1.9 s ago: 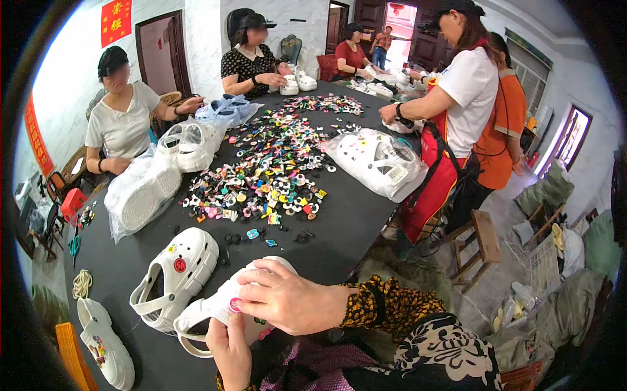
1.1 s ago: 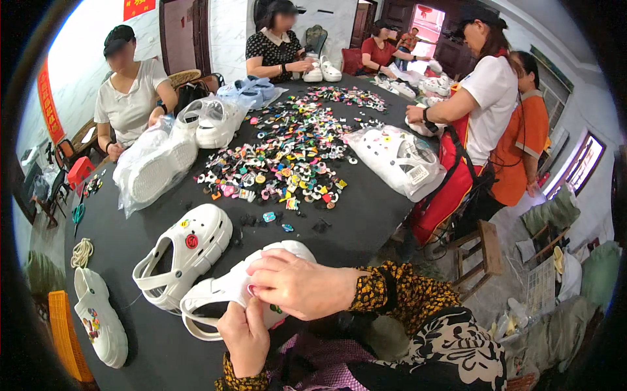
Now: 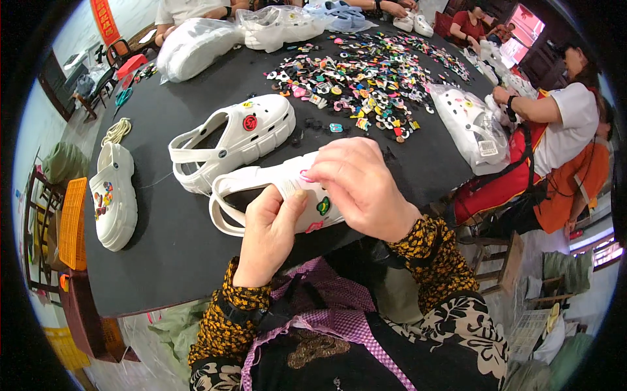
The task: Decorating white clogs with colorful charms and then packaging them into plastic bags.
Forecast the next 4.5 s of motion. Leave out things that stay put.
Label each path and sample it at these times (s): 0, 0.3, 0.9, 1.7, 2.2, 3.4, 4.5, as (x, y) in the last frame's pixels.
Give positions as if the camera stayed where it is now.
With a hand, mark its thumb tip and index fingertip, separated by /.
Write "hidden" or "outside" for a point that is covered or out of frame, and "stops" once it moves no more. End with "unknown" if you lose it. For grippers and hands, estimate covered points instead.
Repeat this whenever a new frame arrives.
white clog with green and pink charms: (288, 192) (291, 188) (286, 188) (255, 213) stops
white clog with red and yellow charms: (236, 139) (236, 139) (236, 139) (236, 139) (239, 134) (258, 137) (259, 131)
round pink charm: (308, 175) (305, 182) (305, 181) (250, 174) stops
small pale charm: hidden hidden hidden hidden (335, 92) (322, 98) (292, 134)
left hand: (300, 192)/(304, 193) (298, 195)/(304, 189) (300, 195)/(301, 186) (231, 185)/(221, 195) (225, 125)/(218, 125) (232, 136)/(243, 130) (248, 136)/(256, 123)
right hand: (326, 183)/(318, 173) (328, 205)/(322, 204) (323, 212)/(325, 204) (394, 97)/(386, 93) (341, 98)/(334, 94) (326, 108)/(328, 99) (298, 139)/(298, 132)

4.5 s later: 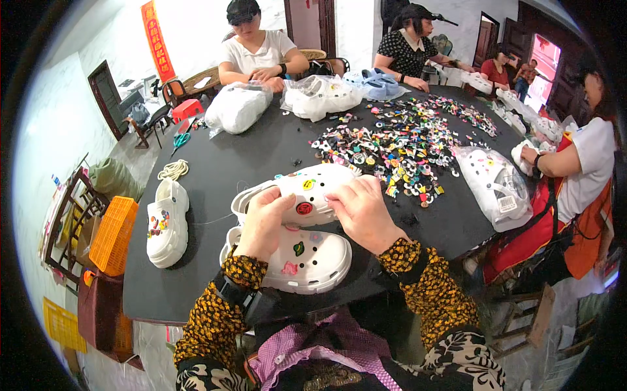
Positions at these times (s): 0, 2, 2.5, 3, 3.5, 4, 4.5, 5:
white clog with red and yellow charms: (302, 195) (298, 194) (296, 190) (292, 191) (292, 191) (295, 206) stops
small pale charm: (327, 199) hidden hidden (305, 193) (304, 194) (311, 199) stops
left hand: (292, 197)/(299, 187) (289, 193)/(295, 182) (288, 192)/(295, 183) (293, 196)/(299, 186) (291, 198)/(299, 188) (293, 202)/(286, 185) (298, 207)/(295, 191) (294, 205)/(291, 189)
right hand: (332, 203)/(332, 198) (316, 200)/(314, 195) (323, 207)/(310, 193) (321, 214)/(310, 193) (320, 216)/(307, 197) (323, 216)/(312, 204) (325, 216)/(313, 203) (325, 221)/(313, 205)

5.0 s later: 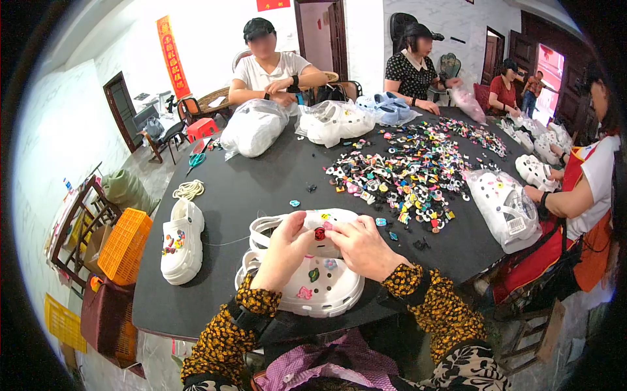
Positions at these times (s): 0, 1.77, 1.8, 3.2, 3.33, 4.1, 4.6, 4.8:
white clog with red and yellow charms: (312, 233) (302, 229) (304, 229) (300, 231) stops
left hand: (311, 232)/(308, 216) (288, 276)/(285, 270) (289, 277)/(285, 270) (288, 276)/(284, 270) (289, 277)/(284, 271) (289, 278)/(285, 271) (301, 266)/(296, 237) (366, 275)/(369, 235)
right hand: (340, 248)/(329, 232) (294, 245)/(284, 236) (295, 244)/(286, 236) (311, 239)/(313, 234) (311, 240)/(313, 235) (310, 242)/(312, 235) (286, 189)/(282, 182) (274, 177)/(269, 172)

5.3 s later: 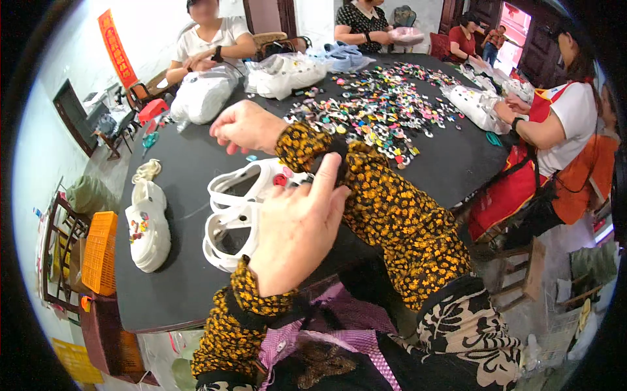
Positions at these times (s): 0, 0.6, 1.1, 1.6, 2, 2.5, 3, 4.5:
white clog with green and pink charms: (245, 235) (245, 235) (245, 235) (245, 235) (245, 235) (245, 235) (251, 249) (434, 138)
white clog with red and yellow charms: (263, 184) (263, 184) (263, 184) (263, 184) (263, 184) (263, 184) (250, 193) hidden
left hand: (337, 197)/(333, 161) (349, 204)/(345, 182) (351, 218)/(345, 200) (331, 231)/(328, 198) (343, 234)/(341, 203) (267, 258)/(264, 245) (207, 294)/(205, 286) (161, 271)/(158, 254)
right hand: (219, 136)/(215, 140) (220, 149)/(216, 150) (229, 151)/(225, 152) (222, 162)/(218, 164) (212, 168)/(207, 171) (254, 211)/(248, 203) (287, 241)/(269, 225) (413, 105)/(408, 95)

